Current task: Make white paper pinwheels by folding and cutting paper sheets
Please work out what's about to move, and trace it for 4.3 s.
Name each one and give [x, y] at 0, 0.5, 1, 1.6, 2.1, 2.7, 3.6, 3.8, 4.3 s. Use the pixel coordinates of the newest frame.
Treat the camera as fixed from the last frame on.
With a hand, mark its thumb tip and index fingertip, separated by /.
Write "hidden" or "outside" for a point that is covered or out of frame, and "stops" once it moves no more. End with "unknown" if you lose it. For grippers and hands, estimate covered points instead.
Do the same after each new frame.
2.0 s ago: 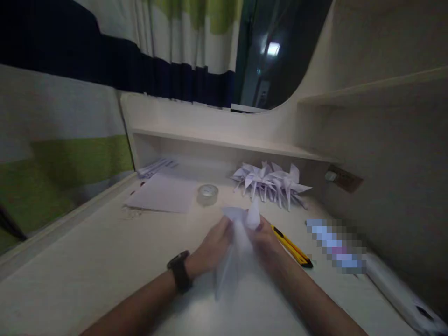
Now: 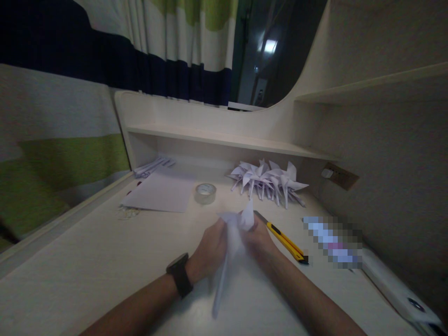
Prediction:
white paper pinwheel with stick: [235, 231] [236, 229] [236, 226] [236, 229] [236, 229] [235, 230] [235, 228] [235, 226] [229, 219]
left hand: [232, 228]/[240, 226] [231, 223]/[233, 225] [231, 222]/[232, 225] [230, 223]/[235, 222] [232, 225]/[233, 228] [231, 225]/[230, 230] [232, 225]/[230, 231] [231, 222]/[231, 227] [227, 219]/[229, 218]
right hand: [238, 234]/[240, 218] [240, 232]/[239, 216] [239, 230]/[240, 213] [239, 232]/[240, 218] [239, 233]/[239, 218] [238, 233]/[239, 220] [237, 231]/[239, 219] [239, 230]/[241, 217] [245, 218]/[253, 202]

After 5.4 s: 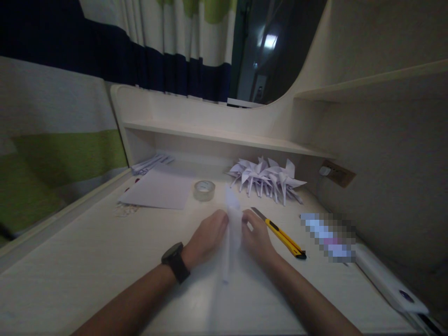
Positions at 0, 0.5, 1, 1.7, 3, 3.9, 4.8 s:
white paper pinwheel with stick: [232, 222] [235, 233] [236, 232] [241, 220] [234, 200] [231, 195] [229, 186]
left hand: [228, 220]/[226, 229] [229, 223]/[225, 232] [231, 222]/[225, 232] [236, 224]/[235, 218] [233, 220]/[237, 217] [231, 221]/[233, 221] [230, 223]/[232, 217]
right hand: [242, 224]/[240, 227] [239, 228]/[235, 231] [240, 228]/[240, 233] [248, 222]/[242, 217] [242, 215]/[236, 219] [246, 213]/[244, 212] [229, 225]/[226, 223]

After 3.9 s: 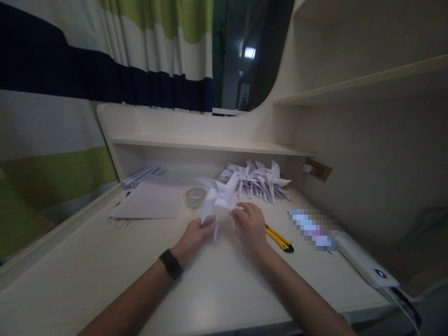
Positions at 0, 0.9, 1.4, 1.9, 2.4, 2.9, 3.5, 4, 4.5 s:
white paper pinwheel with stick: [219, 199] [217, 191] [219, 187] [221, 183] [219, 170] [227, 170] [238, 170] [208, 165] [231, 166]
left hand: [220, 223]/[222, 223] [219, 225]/[222, 220] [223, 219]/[224, 208] [198, 189]/[197, 186] [187, 207]/[190, 204] [183, 206]/[186, 203] [187, 208]/[189, 205] [188, 209]/[189, 208] [190, 211]/[191, 209]
right hand: [235, 214]/[233, 213] [219, 227]/[217, 226] [220, 221]/[220, 225] [224, 214]/[222, 217] [221, 190]/[222, 190] unknown

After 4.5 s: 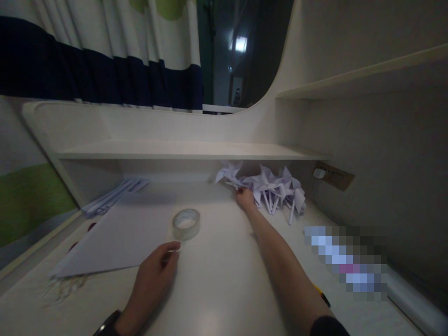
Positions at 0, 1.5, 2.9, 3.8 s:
white paper pinwheel with stick: [230, 175] [236, 193] stops
left hand: [178, 254]/[180, 247] [175, 254]/[179, 246] [149, 257]/[153, 257] [149, 254]/[142, 259]
right hand: [238, 191]/[238, 190] [247, 212]/[248, 210] [228, 259]/[230, 263] [164, 263]/[160, 264]

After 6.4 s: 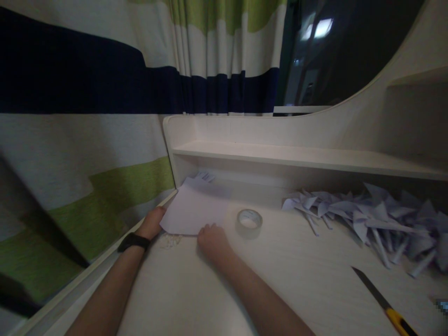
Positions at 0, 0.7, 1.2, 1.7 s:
white paper sheet: [195, 208] [184, 209] [173, 248] outside
right hand: [204, 237]/[204, 238] [192, 239]/[187, 233] [197, 294]/[189, 289] unknown

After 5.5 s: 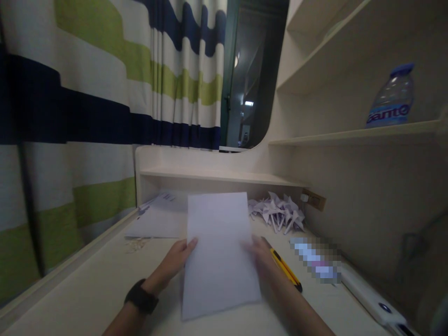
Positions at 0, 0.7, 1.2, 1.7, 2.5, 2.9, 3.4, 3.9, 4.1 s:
white paper sheet: [220, 250] [230, 248] [229, 250] [226, 251] [222, 254] [219, 246] [211, 248] [226, 259] [227, 266]
right hand: [243, 242]/[240, 238] [246, 242]/[245, 238] [246, 244]/[244, 238] [244, 245]/[241, 238] [242, 249]/[238, 242] [245, 245]/[240, 233] [235, 267]/[229, 239] [227, 238]/[225, 231] [226, 244]/[228, 236]

